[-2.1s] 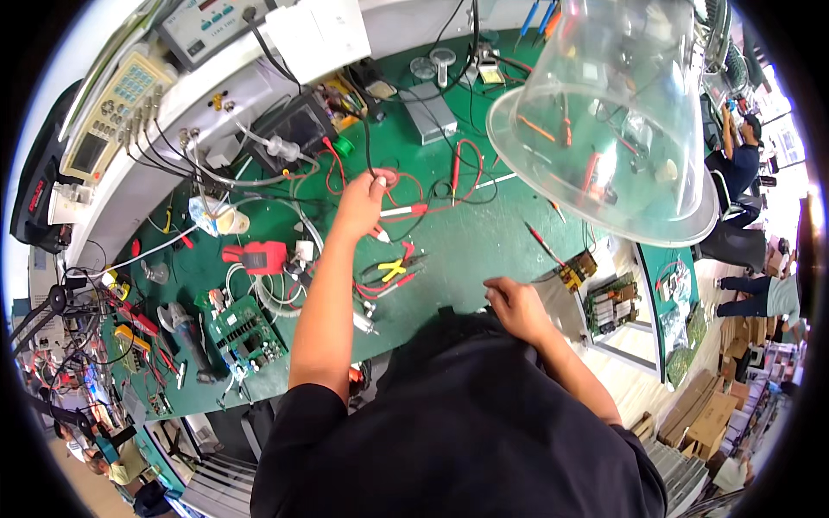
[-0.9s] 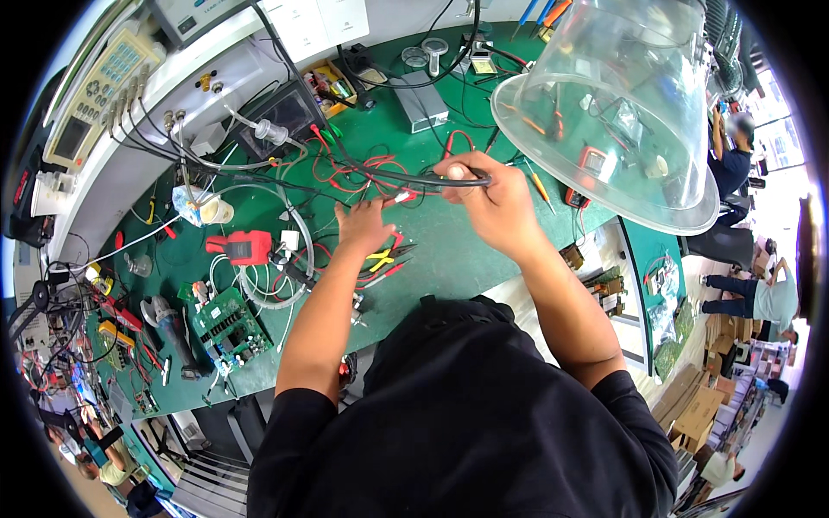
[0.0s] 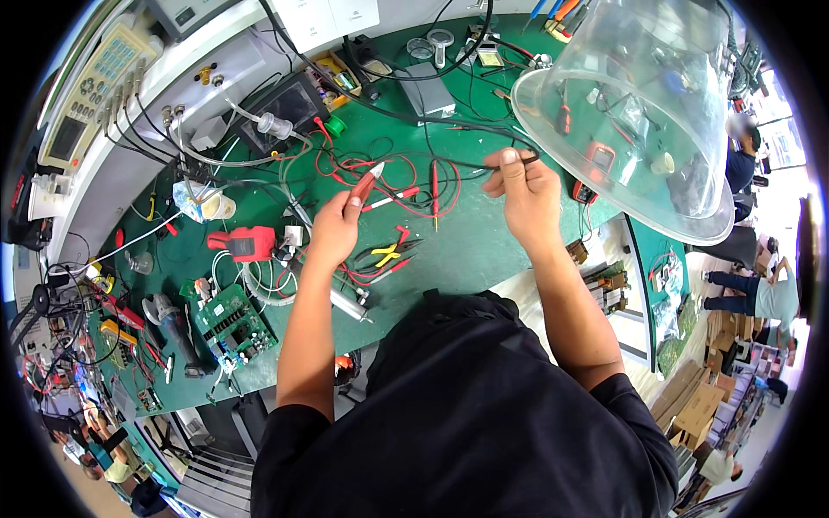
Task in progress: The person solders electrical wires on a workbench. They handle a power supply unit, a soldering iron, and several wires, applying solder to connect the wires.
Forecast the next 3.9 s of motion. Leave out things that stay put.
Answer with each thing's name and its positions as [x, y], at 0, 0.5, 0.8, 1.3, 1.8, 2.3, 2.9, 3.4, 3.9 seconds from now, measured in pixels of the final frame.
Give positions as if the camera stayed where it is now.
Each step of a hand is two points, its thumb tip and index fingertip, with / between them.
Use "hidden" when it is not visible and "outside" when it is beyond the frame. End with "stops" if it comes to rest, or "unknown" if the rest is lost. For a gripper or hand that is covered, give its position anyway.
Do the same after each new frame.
black soldering iron cord: [492, 166] [423, 233] [431, 239] [445, 166] [429, 136] [421, 163] [314, 275] [299, 324] [269, 320]
red test clip: [367, 183] [357, 176] [348, 186] [362, 194] [353, 216] [364, 228] stops
left hand: [356, 199]/[356, 196] [353, 194]/[359, 188] [326, 187]/[346, 184] [341, 204]/[334, 185] [344, 233]/[320, 202] [345, 214]/[335, 205] [288, 202]/[308, 196] [266, 241]/[279, 230] [258, 250]/[265, 238]
right hand: [505, 149]/[490, 164] [421, 208]/[417, 234] [429, 218]/[423, 243] [452, 150]/[427, 161] [444, 130]/[421, 130] [411, 156]/[379, 173] [429, 265]/[425, 247] [396, 229]/[399, 218] [362, 80]/[373, 64]

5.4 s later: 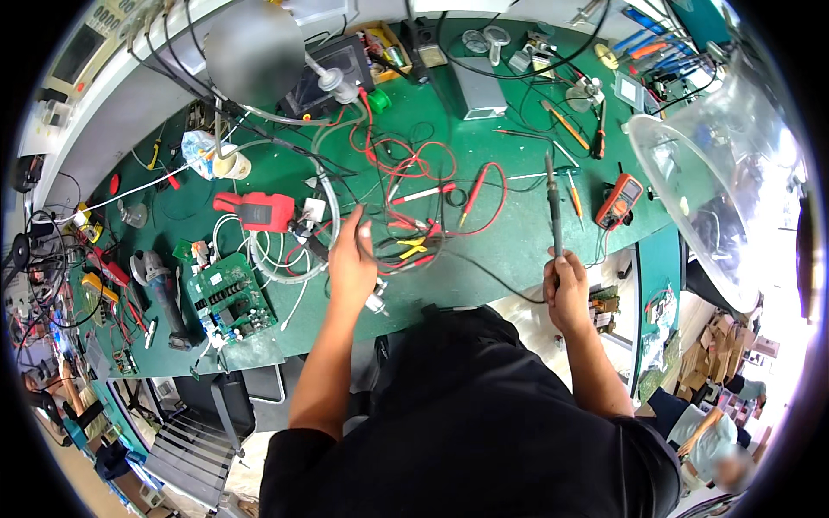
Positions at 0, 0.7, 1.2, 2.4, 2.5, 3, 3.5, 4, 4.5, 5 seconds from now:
soldering iron: [554, 214] [596, 242] [589, 247] [432, 202] [428, 204] [409, 220] [400, 261] [508, 469] [613, 354] [602, 314]
black soldering iron cord: [473, 263] [515, 287] [535, 282] [496, 289] [496, 289] [509, 291] [491, 253] [575, 440] [559, 402] [543, 368]
left hand: [366, 229]/[359, 212] [424, 228]/[402, 231] [418, 240]/[406, 243] [465, 234]/[456, 233] [458, 232]/[455, 233] [457, 231]/[459, 230] [473, 260]/[458, 250] [571, 431]/[547, 412] [593, 404]/[589, 393] unknown
right hand: [560, 258]/[550, 251] [603, 292]/[591, 284] [608, 285]/[601, 272] [469, 230]/[456, 230] [471, 230]/[456, 230] [473, 229]/[462, 236] [484, 221]/[487, 225] [566, 301]/[574, 238] [590, 407]/[573, 381] [593, 353]/[587, 336]

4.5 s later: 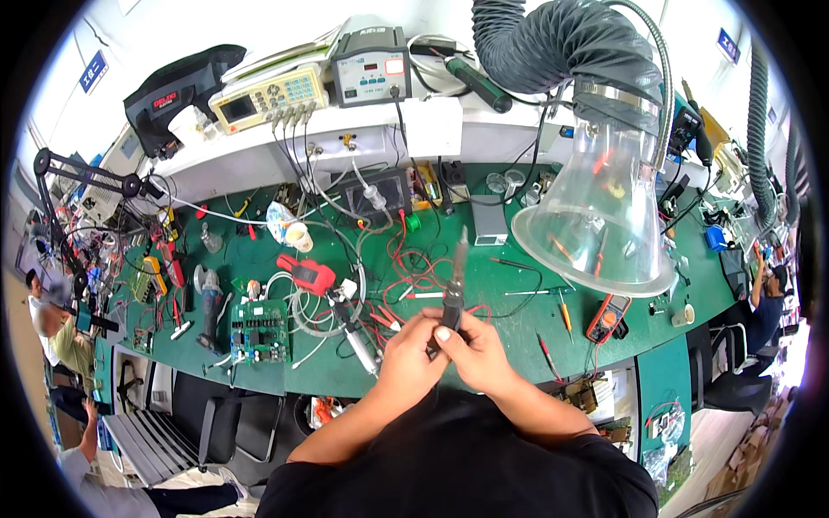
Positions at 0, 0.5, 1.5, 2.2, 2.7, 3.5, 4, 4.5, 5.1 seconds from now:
soldering iron: [453, 295] [478, 304] hidden hidden hidden hidden hidden [469, 279] [516, 298]
black soldering iron cord: [424, 336] [429, 331] hidden hidden hidden hidden hidden hidden [494, 365]
gray soldering station: [372, 67] [372, 67] [392, 63] [400, 57] [403, 51] [397, 52] [404, 35] [406, 1] [375, 179]
left hand: [454, 349]/[444, 330] [400, 57]/[347, 29] [427, 37]/[377, 22] [434, 33]/[385, 18] [434, 29]/[400, 25] [430, 28]/[404, 32] [442, 13]/outside outside [458, 131]/[360, 30]
right hand: [438, 332]/[428, 312] [470, 330]/[471, 324] [520, 318]/[517, 315] [514, 326]/[508, 313] [497, 315]/[501, 303] [498, 299]/[505, 297] [493, 286]/[496, 273] [481, 298]/[487, 282] [517, 316]/[509, 310]

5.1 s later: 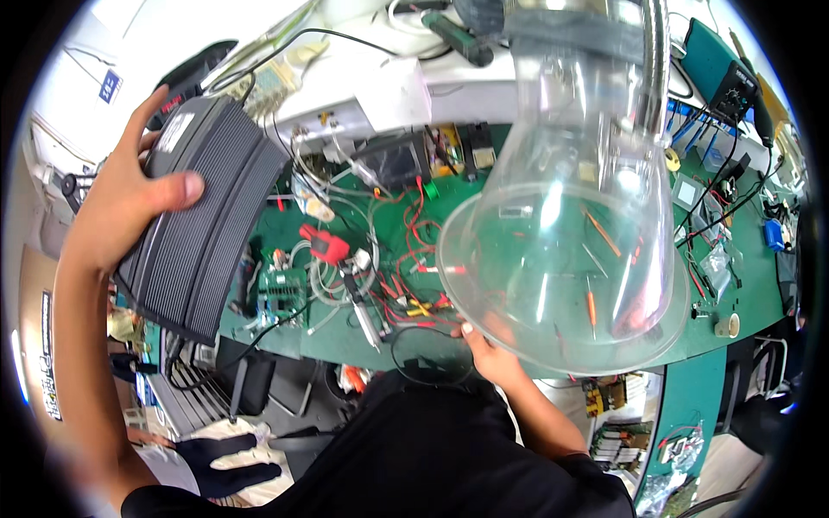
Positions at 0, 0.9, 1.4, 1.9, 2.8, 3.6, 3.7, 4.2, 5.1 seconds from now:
soldering iron: [477, 299] [556, 337] [622, 394] [617, 423] [574, 395] [460, 338] [434, 331] [310, 327] [242, 319]
black soldering iron cord: [427, 376] [485, 388] [549, 484] [558, 488] [532, 452] [474, 438] [454, 432] [395, 367] [372, 395]
gray soldering station: [201, 220] [342, 372] [403, 344] [460, 318] [470, 309] stops
left hand: [198, 183]/[165, 93] [355, 380]/[308, 316] [423, 352]/[386, 305] [480, 322]/[439, 286] [434, 361]/[422, 370] [455, 372]/[471, 372] [443, 367]/[465, 361] [324, 330]/[342, 329] [246, 327]/[264, 322]
right hand: [465, 324]/[462, 314] [546, 359]/[541, 357] [611, 420]/[609, 420] [610, 443]/[615, 443] [568, 412]/[575, 412] [467, 369]/[469, 365] [450, 360]/[448, 360] [456, 330]/[452, 326] [529, 347]/[526, 349]

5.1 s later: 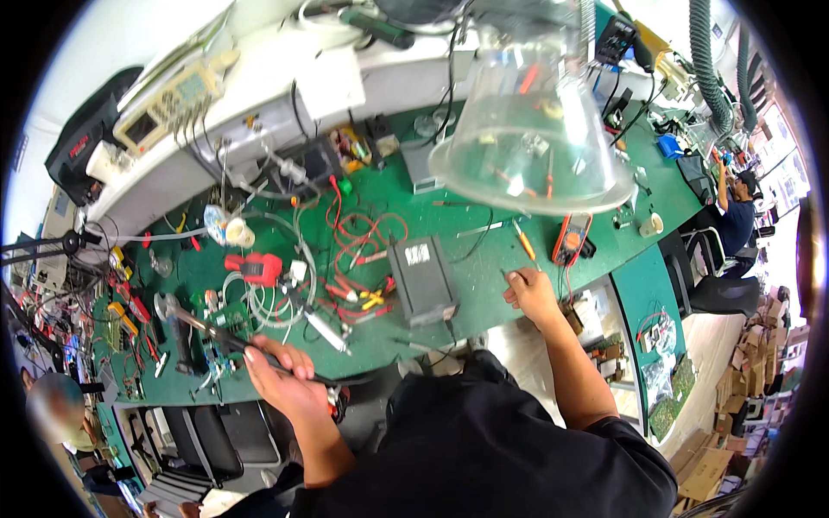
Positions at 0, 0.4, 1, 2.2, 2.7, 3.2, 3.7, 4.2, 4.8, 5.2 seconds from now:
soldering iron: [233, 342] [307, 345] [495, 282] [376, 367] [374, 369] [399, 345] hidden hidden hidden hidden
black soldering iron cord: [414, 363] [467, 331] hidden [464, 341] [473, 347] hidden hidden hidden hidden hidden
black power cord with plug: [297, 110] [415, 32] outside [315, 101] [315, 101] outside outside outside outside outside
left hand: [242, 350]/[260, 337] [339, 340]/[343, 328] [506, 274]/[502, 270] [403, 349]/[397, 347] [408, 352]/[403, 351] [429, 329]/[422, 324] [455, 293]/[430, 292] [475, 249]/[453, 251] [469, 262]/[453, 261] [469, 262]/[455, 263]
right hand: [516, 271]/[511, 277] [643, 130]/[634, 131] outside outside outside outside outside outside outside outside

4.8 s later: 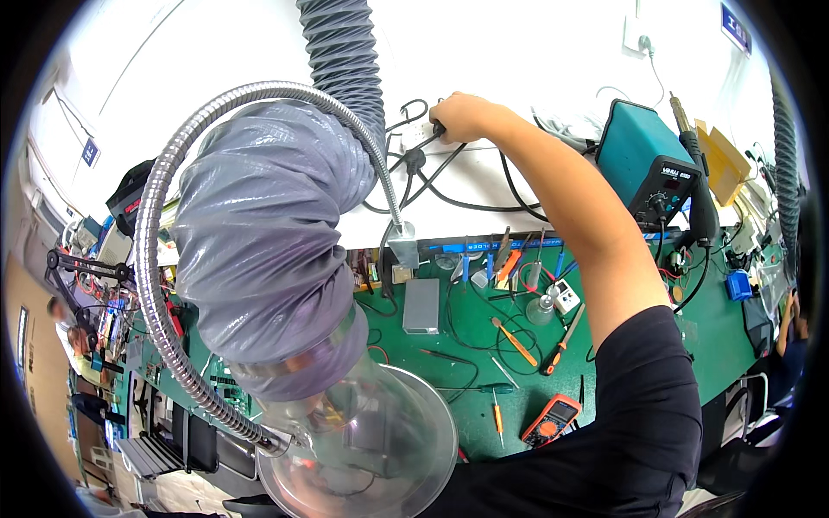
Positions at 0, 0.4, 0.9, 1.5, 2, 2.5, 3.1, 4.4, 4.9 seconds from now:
soldering iron: hidden hidden hidden hidden [234, 469] [249, 488] [224, 484] outside outside
black soldering iron cord: hidden hidden hidden hidden hidden hidden outside outside [261, 506]
black power cord with plug: [434, 129] [431, 129] [425, 106] [428, 35] [414, 15] [405, 94] hidden [308, 119] [308, 119]
left hand: [289, 466]/[286, 458] [286, 466]/[284, 460] [288, 463]/[283, 455] [283, 464]/[278, 455] [284, 476]/[274, 467] [275, 499]/[278, 486] [250, 493]/[247, 485] [121, 336]/[130, 322] [232, 217]/[249, 208]
right hand: [450, 138]/[444, 126] [445, 135]/[443, 126] [436, 109]/[440, 101] [452, 42]/[457, 50] [438, 8]/[428, 14] [367, 66]/[366, 73] outside/[427, 4] outside outside

